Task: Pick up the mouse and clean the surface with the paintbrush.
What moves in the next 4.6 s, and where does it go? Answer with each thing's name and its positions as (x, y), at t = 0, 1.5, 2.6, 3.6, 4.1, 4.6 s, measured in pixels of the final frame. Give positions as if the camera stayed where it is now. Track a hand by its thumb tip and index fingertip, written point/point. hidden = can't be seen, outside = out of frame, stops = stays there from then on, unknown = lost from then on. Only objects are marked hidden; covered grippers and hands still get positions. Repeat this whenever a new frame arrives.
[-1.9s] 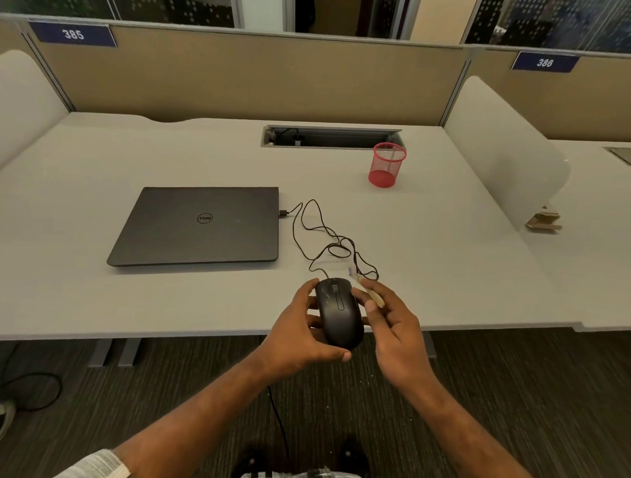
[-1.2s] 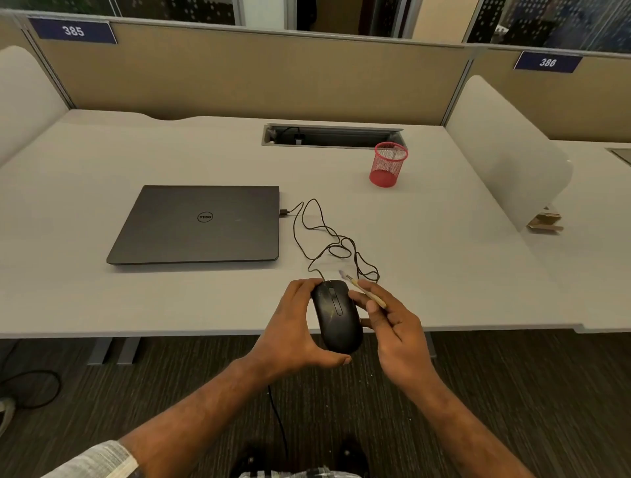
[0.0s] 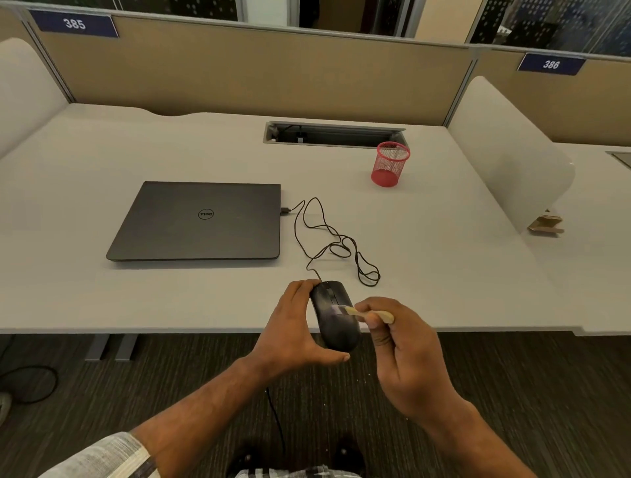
small wooden paintbrush: (363, 313) (338, 334) (334, 318) (333, 321) (337, 332) (342, 330)
left hand: (350, 355)/(325, 281) (349, 354)/(326, 281) (351, 363)/(329, 288) (349, 359)/(331, 285) (344, 350)/(325, 280) (342, 345)/(321, 275)
right hand: (371, 316)/(357, 305) (342, 334)/(330, 324) (337, 323)/(326, 309) (336, 325)/(323, 312) (340, 332)/(326, 326) (348, 325)/(334, 321)

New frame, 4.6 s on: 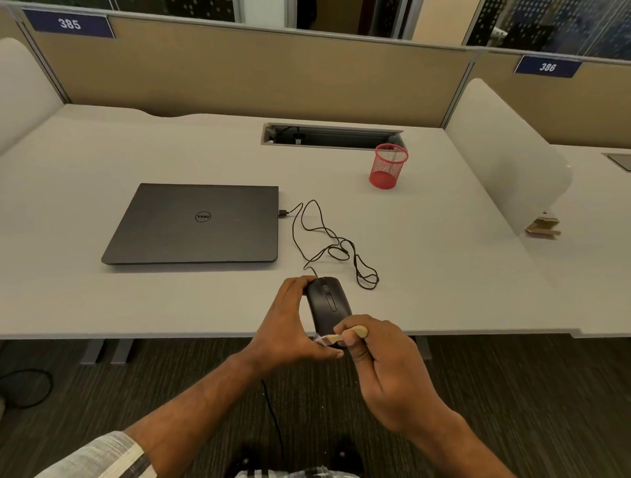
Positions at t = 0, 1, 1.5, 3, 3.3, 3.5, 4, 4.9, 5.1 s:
black wired mouse: (329, 311) (326, 307) (325, 312) (336, 348) (337, 347) (337, 347) (334, 343) (347, 314) (358, 313)
small wooden paintbrush: (341, 336) (358, 326) (378, 303) (351, 288) (351, 284) (348, 293) (362, 289) (384, 285) (396, 286)
left hand: (341, 350)/(320, 279) (339, 346)/(314, 275) (337, 350)/(316, 278) (342, 392)/(332, 308) (342, 391)/(330, 305) (342, 393)/(331, 304) (340, 386)/(325, 301) (350, 353)/(334, 277) (360, 351)/(344, 278)
right hand: (348, 331)/(334, 327) (369, 325)/(352, 314) (397, 294)/(379, 293) (356, 274)/(349, 279) (356, 267)/(350, 275) (350, 272)/(345, 283) (375, 268)/(364, 275) (399, 300)/(398, 278) (400, 306)/(386, 299)

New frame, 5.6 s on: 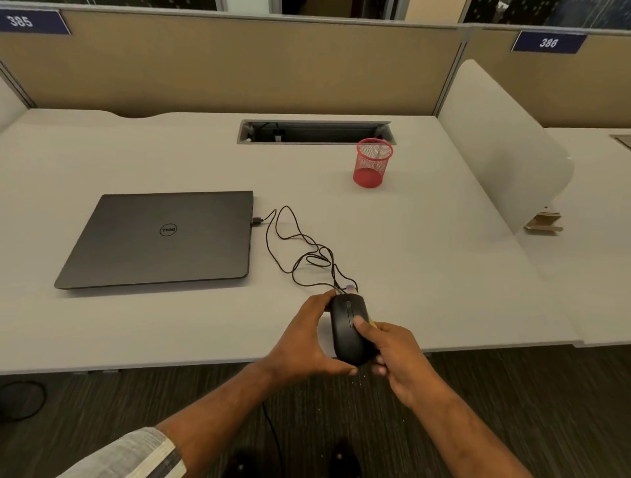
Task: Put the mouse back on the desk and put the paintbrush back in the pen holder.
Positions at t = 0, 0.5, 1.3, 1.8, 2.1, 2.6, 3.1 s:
black wired mouse: (352, 328) (357, 299) (347, 272) (344, 269) stops
small wooden paintbrush: (369, 317) (374, 286) (372, 256) (372, 257) (369, 252) (386, 208) (393, 138)
left hand: (357, 368)/(337, 291) (317, 301)/(303, 276) (310, 258)/(291, 232) (304, 253)/(289, 225) stops
right hand: (355, 317)/(351, 331) (356, 291)/(366, 303) (347, 260)/(361, 269) (347, 256)/(365, 264) (347, 252)/(361, 261) (394, 223)/(386, 220) (400, 140)/(399, 135)

